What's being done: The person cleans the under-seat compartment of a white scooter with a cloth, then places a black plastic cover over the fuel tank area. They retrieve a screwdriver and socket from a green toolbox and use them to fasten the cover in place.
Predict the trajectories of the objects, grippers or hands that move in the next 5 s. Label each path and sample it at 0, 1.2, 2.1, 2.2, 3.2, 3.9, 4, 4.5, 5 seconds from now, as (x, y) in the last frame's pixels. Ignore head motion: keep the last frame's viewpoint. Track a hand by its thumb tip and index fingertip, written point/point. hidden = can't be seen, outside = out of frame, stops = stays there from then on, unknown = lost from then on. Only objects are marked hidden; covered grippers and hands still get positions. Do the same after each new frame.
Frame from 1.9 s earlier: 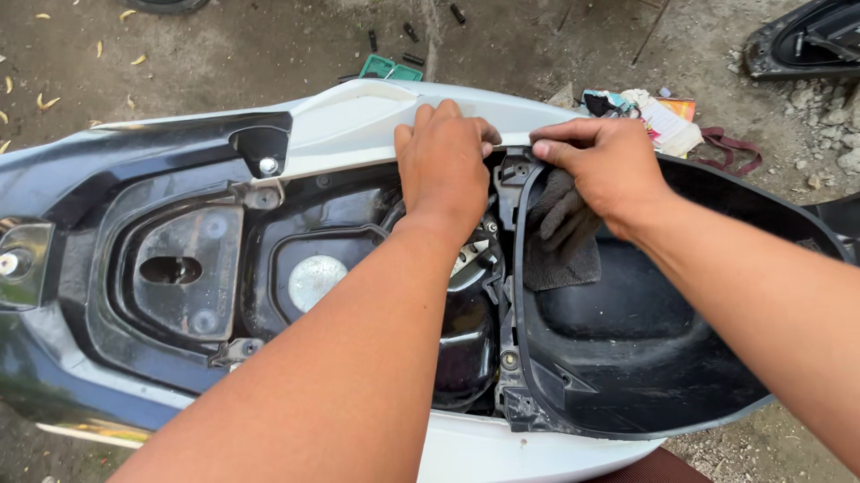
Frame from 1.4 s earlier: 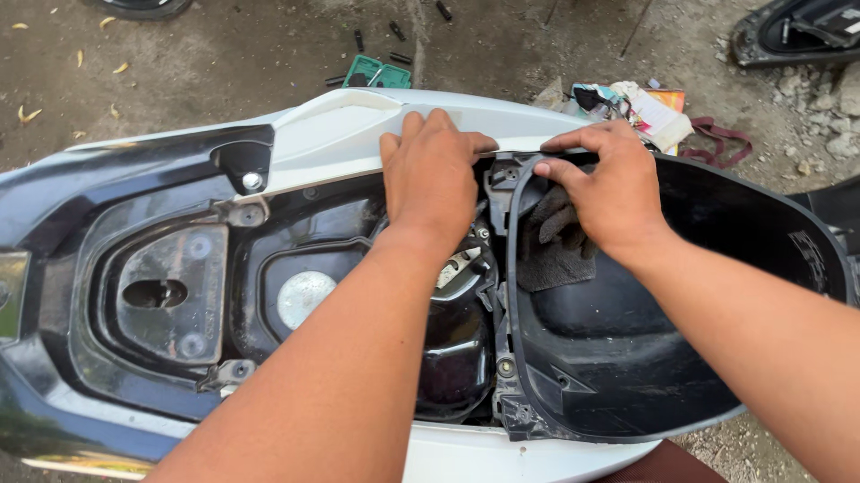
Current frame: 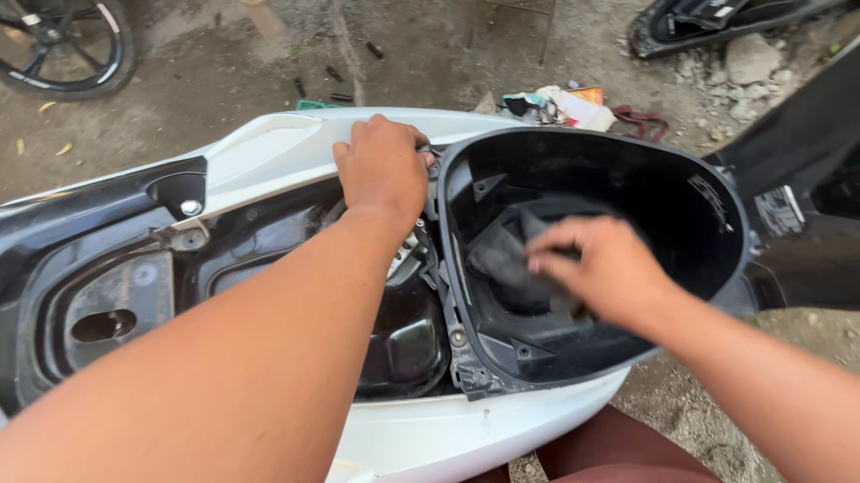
grey cloth: (517, 262) (551, 319) (601, 328) (581, 348) (849, 383) (695, 371) (696, 346) (514, 258) (678, 346)
left hand: (428, 160)/(423, 146) (482, 400)/(462, 387) (495, 398)/(481, 351) (498, 401)/(484, 354) (588, 373)/(567, 351) (661, 267)/(721, 267) (726, 290)/(738, 277) (518, 306)/(512, 282) (440, 297)/(448, 291)
right hand: (537, 267)/(530, 257) (548, 396)/(527, 366) (627, 393)/(578, 348) (640, 400)/(584, 359) outside/(858, 350) (680, 318)/(654, 266) (666, 297)/(658, 256) (526, 264)/(515, 230) (649, 326)/(625, 323)

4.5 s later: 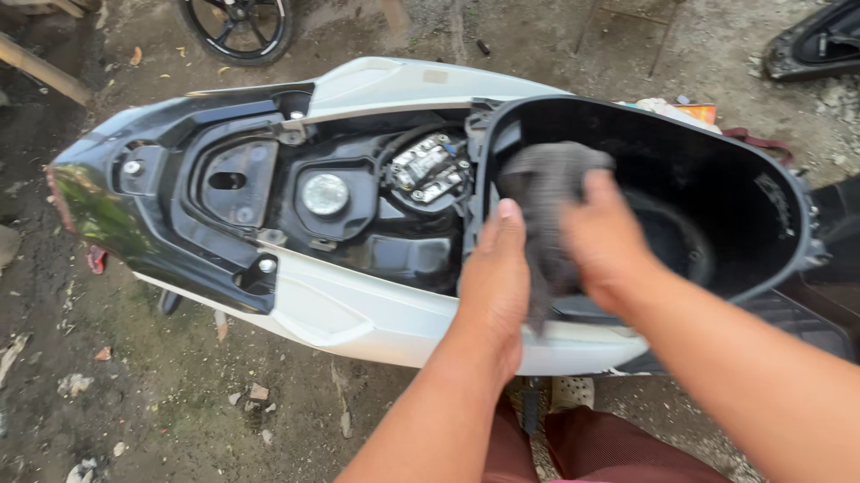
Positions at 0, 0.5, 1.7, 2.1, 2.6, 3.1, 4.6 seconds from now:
grey cloth: (548, 208) (689, 332) outside outside outside outside outside
left hand: (514, 203)/(528, 206) (465, 207)/(477, 212) (577, 339)/(583, 334) outside outside outside outside
right hand: (555, 211)/(556, 184) (675, 313)/(654, 311) outside outside outside outside outside

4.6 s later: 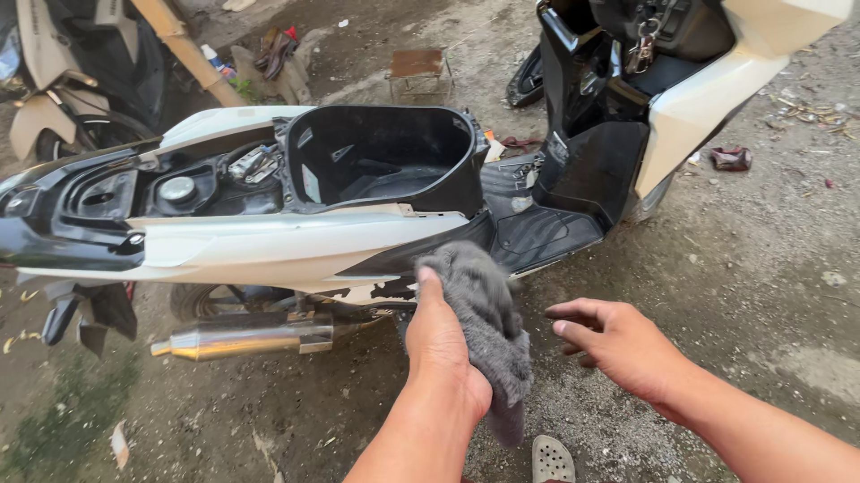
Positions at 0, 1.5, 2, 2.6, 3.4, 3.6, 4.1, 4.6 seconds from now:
grey cloth: (484, 322) (480, 233) (409, 212) (423, 233) (410, 240) stops
left hand: (426, 269)/(474, 276) (367, 199)/(362, 190) (371, 219)/(367, 226) (385, 235)/(397, 229) (292, 160)/(273, 150) (306, 173)/(287, 166) (302, 181)/(288, 169) (301, 182)/(287, 169)
right hand: (556, 327)/(550, 317) (474, 208)/(497, 201) (412, 213)/(404, 206) (408, 228)/(378, 220) (372, 219)/(386, 218) (373, 218)/(386, 214) (375, 222)/(390, 218) (372, 217)/(380, 211)

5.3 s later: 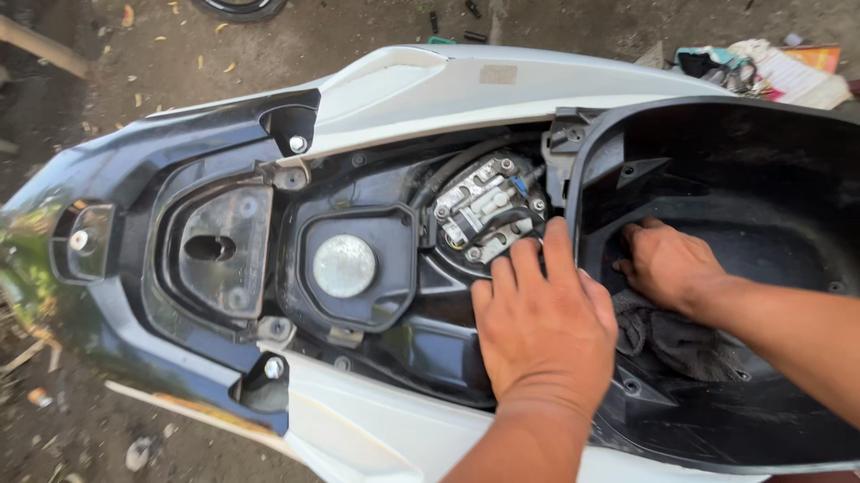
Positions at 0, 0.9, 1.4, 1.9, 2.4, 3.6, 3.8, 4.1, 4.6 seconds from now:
grey cloth: (675, 342) (675, 342) (675, 342) (675, 342) (675, 342) (675, 342) (675, 342) (697, 331) (653, 328)
left hand: (583, 275)/(552, 224) (586, 265)/(564, 216) (592, 268)/(565, 215) (589, 264)/(563, 213) (585, 263)/(557, 212) (583, 265)/(557, 214) (581, 262)/(558, 211) (588, 260)/(562, 208) (596, 265)/(569, 214)
right hand: (621, 268)/(630, 244) (641, 277)/(640, 258) (650, 276)/(645, 262) (694, 233)/(690, 232) (659, 244)/(653, 234) (626, 256)/(638, 231) (622, 258)/(642, 240) (694, 336)/(677, 276) (644, 334)/(602, 299)

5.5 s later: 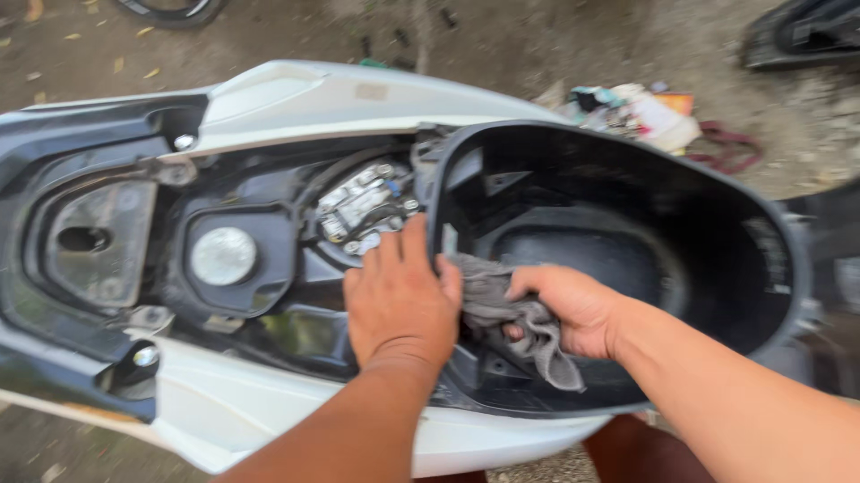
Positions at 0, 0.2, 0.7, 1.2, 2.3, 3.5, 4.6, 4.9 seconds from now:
grey cloth: (513, 319) (632, 355) (732, 330) (727, 318) (671, 458) (825, 478) (852, 442) outside
left hand: (441, 259)/(415, 220) (437, 255)/(411, 214) (431, 263)/(428, 205) (429, 216)/(422, 193) (691, 354)/(646, 323) (579, 394)/(567, 377) unknown
right hand: (509, 292)/(497, 296) (635, 265)/(629, 310) (761, 267)/(775, 232) (760, 263)/(775, 240) (668, 399)/(642, 377) outside/(854, 444) outside/(819, 343) outside

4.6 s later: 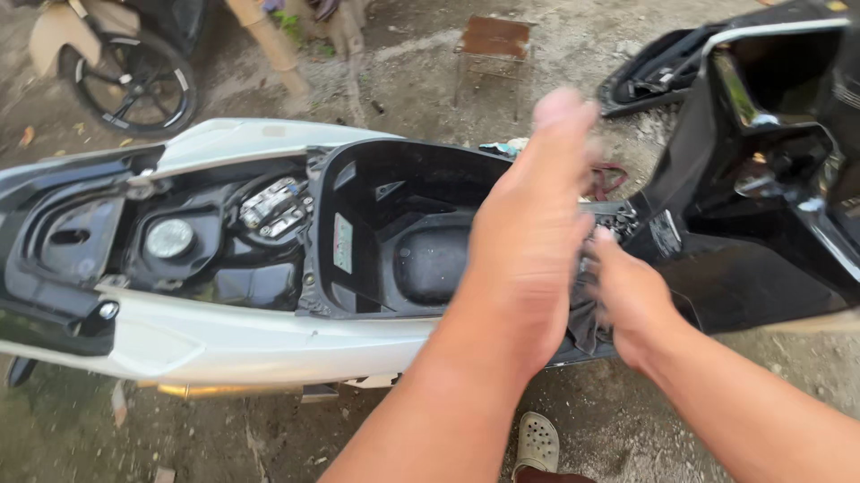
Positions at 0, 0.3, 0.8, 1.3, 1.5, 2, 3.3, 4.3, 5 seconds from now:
grey cloth: (586, 302) (618, 320) (689, 358) (793, 415) (850, 446) hidden hidden hidden hidden
black plastic cover: (658, 74) (658, 74) (658, 74) (658, 74) (658, 74) (658, 74) (658, 74) (613, 60) (600, 38)
left hand: (565, 129)/(576, 114) (539, 263)/(527, 220) (509, 278)/(518, 284) outside outside outside outside (619, 7)/(618, 13) outside/(665, 2)
right hand: (589, 227)/(562, 245) (653, 173)/(524, 192) (634, 325)/(579, 324) outside outside outside outside (633, 39)/(629, 48) (667, 7)/(654, 14)

